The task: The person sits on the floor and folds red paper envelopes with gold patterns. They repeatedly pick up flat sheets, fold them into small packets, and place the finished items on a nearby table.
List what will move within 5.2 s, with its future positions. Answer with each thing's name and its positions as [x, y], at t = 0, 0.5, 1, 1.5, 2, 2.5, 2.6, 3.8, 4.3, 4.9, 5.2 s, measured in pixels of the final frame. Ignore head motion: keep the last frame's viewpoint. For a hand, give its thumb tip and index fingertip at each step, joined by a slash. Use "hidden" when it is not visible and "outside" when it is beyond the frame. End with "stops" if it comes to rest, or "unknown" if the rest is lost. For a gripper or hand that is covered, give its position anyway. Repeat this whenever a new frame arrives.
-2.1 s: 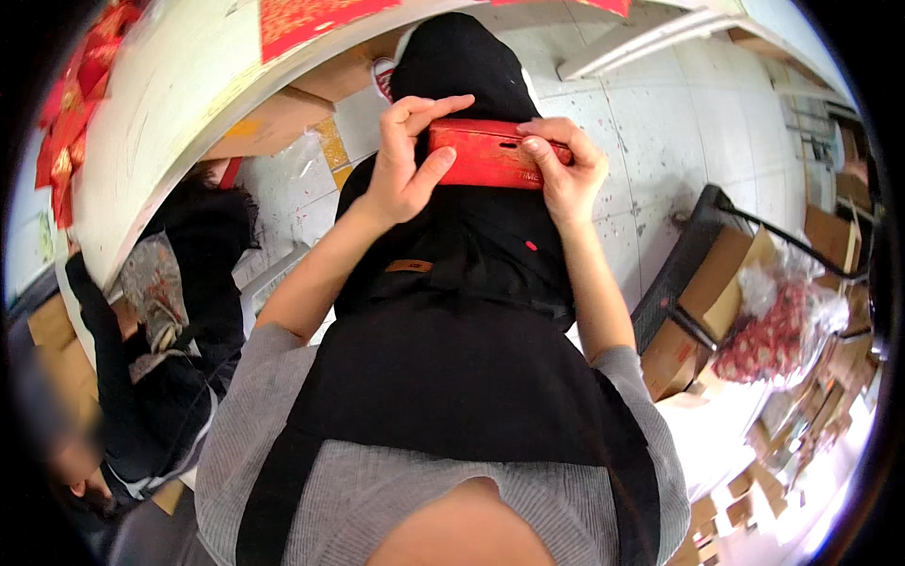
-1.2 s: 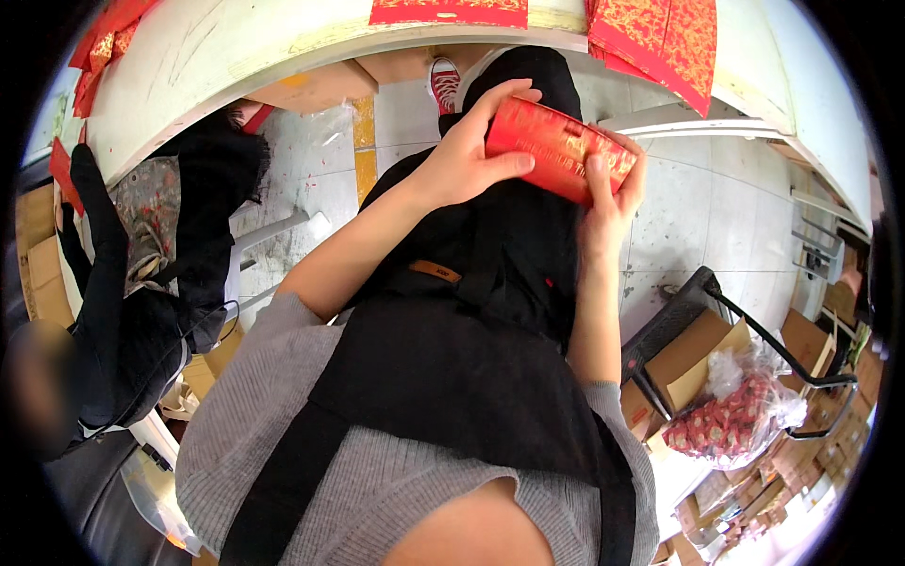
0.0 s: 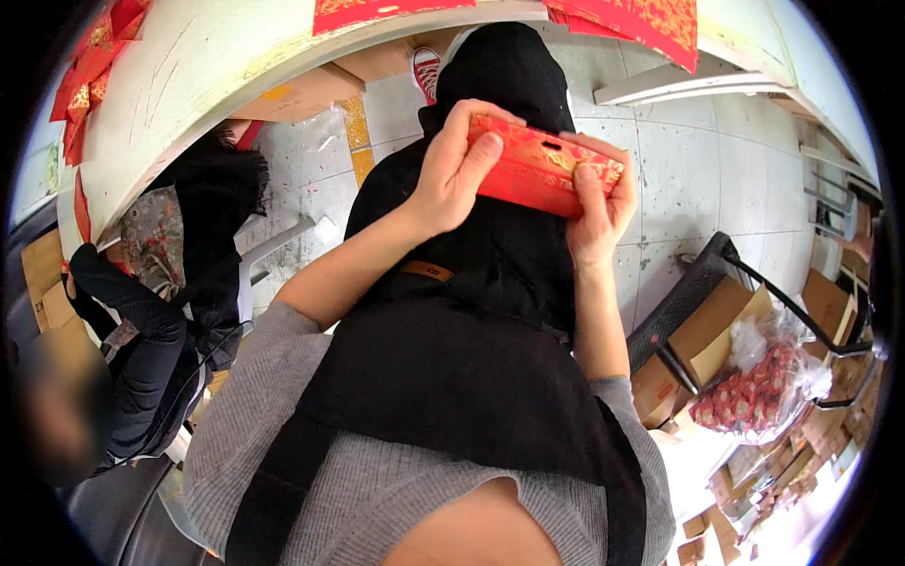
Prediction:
red and gold paper envelope: [543, 167] [521, 166] [441, 123] hidden hidden hidden hidden hidden hidden hidden hidden
red and gold paper envelope: [389, 11] [389, 11] [389, 11] [389, 11] [411, 32] [498, 152] [492, 175] [540, 208] [578, 240] [597, 234] [540, 245]
left hand: [496, 134]/[509, 120] [483, 130]/[488, 125] [400, 131]/[400, 120] unknown
right hand: [581, 165]/[581, 137] [574, 152]/[564, 140] [471, 132]/[474, 113] [450, 26]/[419, 0] [537, 173]/[507, 123] [538, 160]/[568, 101] [545, 186]/[565, 114] [577, 228]/[624, 159] [599, 246]/[642, 195] [533, 290]/[544, 220] [532, 286]/[523, 224]

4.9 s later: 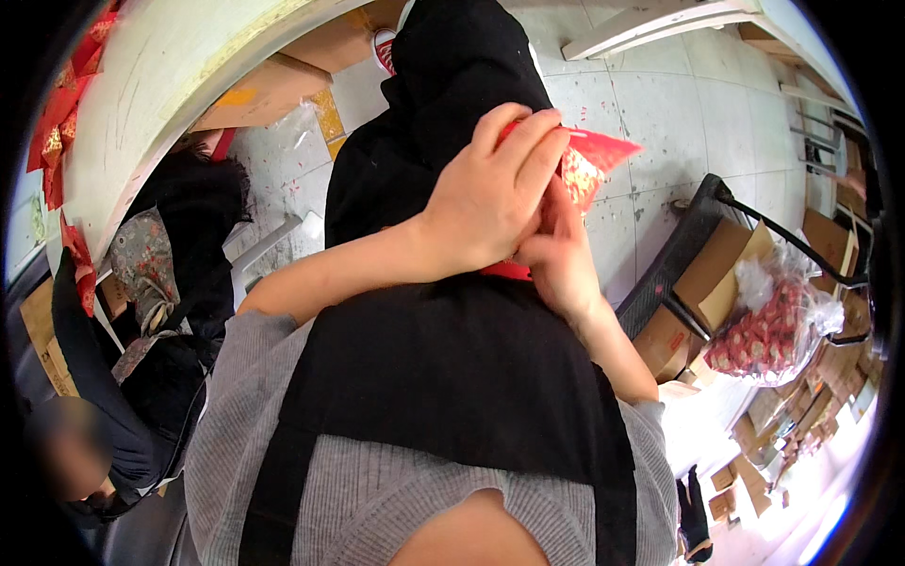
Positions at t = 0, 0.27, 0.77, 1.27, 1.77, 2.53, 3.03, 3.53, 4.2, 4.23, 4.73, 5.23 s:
red and gold paper envelope: [577, 173] [517, 192] [522, 211] [520, 204] [540, 146] [480, 178] [487, 174] [497, 186] [483, 221] [484, 221] [497, 196] [521, 129]
left hand: [535, 190]/[559, 132] [501, 139]/[512, 131] [503, 180]/[521, 164] [489, 281]/[554, 153] [516, 209]/[523, 128] [473, 189]/[489, 129] [457, 233]/[506, 125] [465, 183]/[500, 119] [429, 254]/[467, 201] [429, 257]/[467, 200] [463, 186]/[465, 139] [505, 154]/[491, 129]
right hand: [519, 241]/[520, 168] [517, 235]/[498, 174] [504, 211]/[497, 213] [536, 175]/[526, 159] [496, 184]/[490, 163] [491, 205]/[470, 154] [511, 221]/[508, 206] [519, 254]/[517, 244] [523, 302]/[535, 206] [523, 302]/[535, 206] [533, 207]/[541, 174] [524, 154]/[538, 132]

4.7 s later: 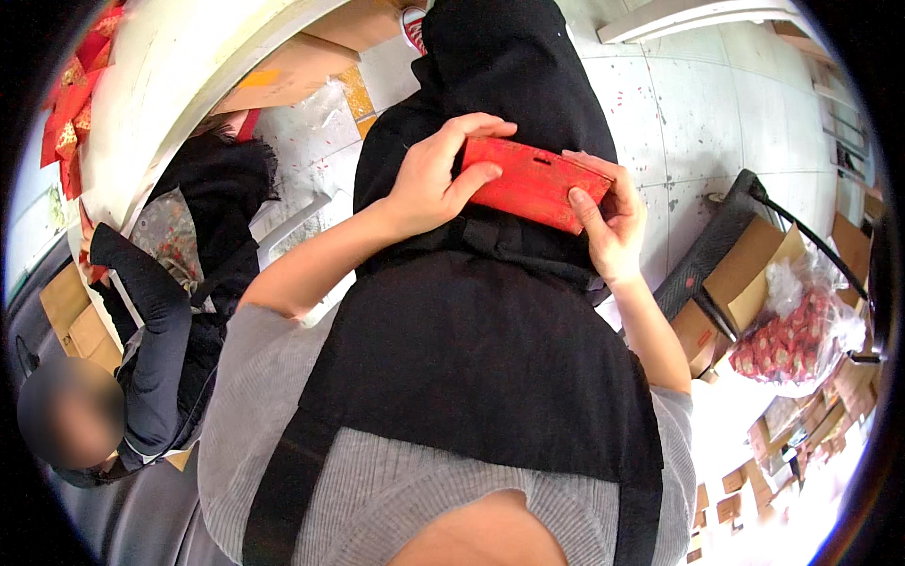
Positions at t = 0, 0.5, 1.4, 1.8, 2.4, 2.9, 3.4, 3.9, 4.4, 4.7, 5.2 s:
red and gold paper envelope: [534, 184] [561, 118] [441, 90] hidden hidden hidden hidden hidden hidden hidden hidden
red and gold paper envelope: hidden hidden hidden hidden outside outside [531, 1] [563, 132] [584, 158] [579, 154] [574, 91]
left hand: [497, 170]/[500, 121] [542, 139]/[527, 111] [383, 83]/[372, 66] unknown
right hand: [570, 195]/[580, 161] [562, 139]/[577, 117] [503, 72]/[504, 57] outside [625, 42]/[642, 4] [619, 85]/[612, 62] [637, 148]/[632, 137] [696, 114]/[679, 90] [699, 146]/[714, 148] [691, 132]/[710, 137] [675, 130]/[710, 110]

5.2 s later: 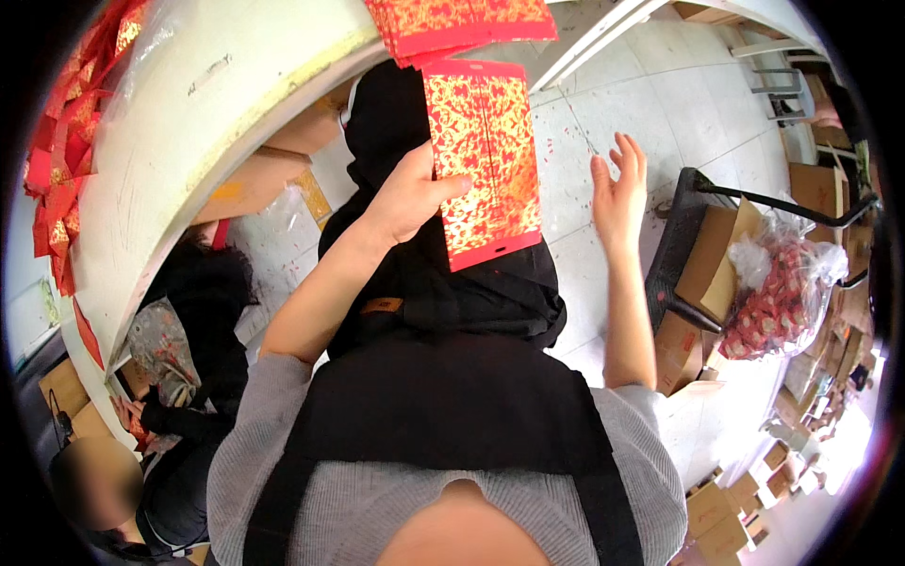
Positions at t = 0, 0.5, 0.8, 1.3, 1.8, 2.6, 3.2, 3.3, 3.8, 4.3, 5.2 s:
red and gold paper envelope: [484, 161] [490, 188] [508, 181] [484, 195] [453, 217] [486, 188] [471, 250] [476, 249] [459, 237] [470, 239] [484, 236]
left hand: [477, 187]/[485, 150] [495, 227]/[501, 172] [471, 201]/[452, 141] [473, 244]/[494, 227] [462, 339]/[448, 284] [479, 255]/[466, 194] [445, 211]/[449, 173] [453, 205]/[463, 189] [448, 163]/[441, 204] [463, 144]/[471, 167] [482, 146]/[476, 171]
right hand: [584, 164]/[611, 132] [497, 195]/[529, 144] [524, 189]/[539, 136] [502, 197]/[490, 151] [492, 217]/[503, 140] [497, 211]/[539, 164] [503, 245]/[534, 196] [496, 241]/[531, 188] [457, 271]/[469, 219] [462, 262]/[474, 232] [481, 264]/[498, 248]

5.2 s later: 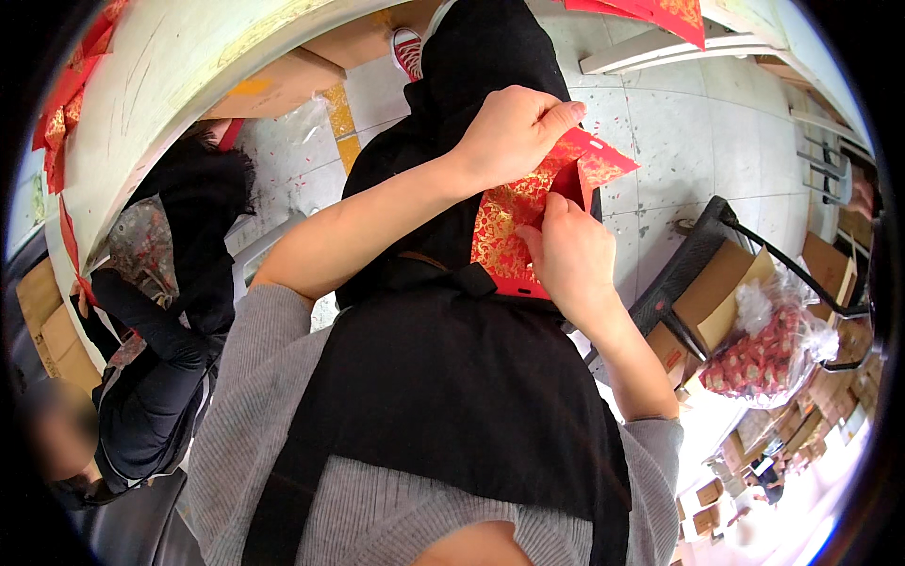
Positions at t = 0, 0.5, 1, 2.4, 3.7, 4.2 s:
red and gold paper envelope: [537, 201] [538, 205] [530, 204] [528, 210] [520, 225] [517, 226]
left hand: [581, 112]/[558, 133] [573, 109]/[551, 137] [553, 114]/[553, 151] [541, 117]/[518, 153] [519, 130]/[533, 185] [526, 128]/[523, 174]
right hand: [531, 229]/[553, 218] [525, 225]/[530, 217] [491, 250]/[482, 225] [524, 250]/[508, 196] [505, 299]/[474, 244] [546, 266]/[546, 265]

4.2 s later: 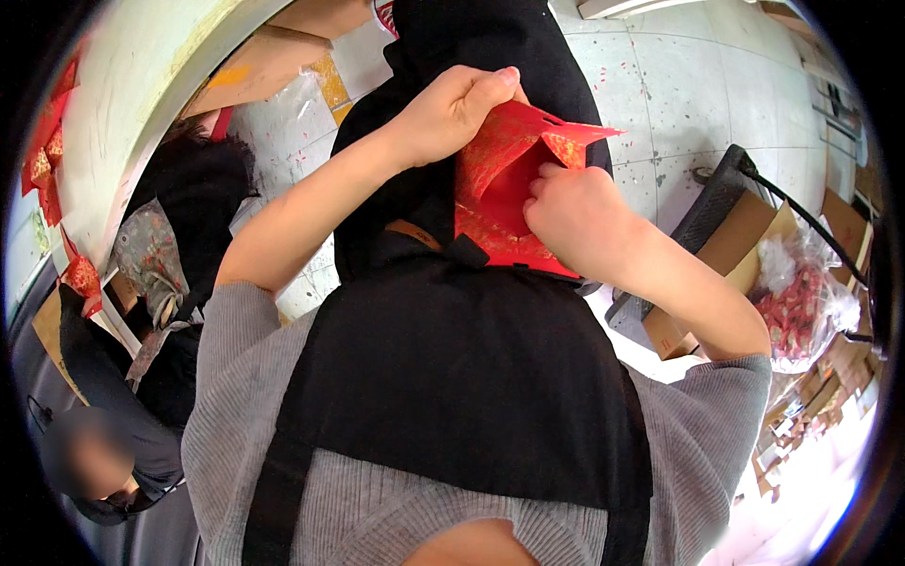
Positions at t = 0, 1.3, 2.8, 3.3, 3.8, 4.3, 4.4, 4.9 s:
red and gold paper envelope: [518, 184] [503, 199] [494, 70] hidden hidden hidden hidden hidden
left hand: [515, 76]/[520, 126] [452, 176]/[481, 173] [493, 114]/[494, 93] unknown
right hand: [555, 225]/[554, 224] [568, 274]/[613, 190] [526, 116]/[536, 100] outside outside [657, 55]/[673, 17] [622, 38]/[625, 2] [584, 50]/[603, 17]

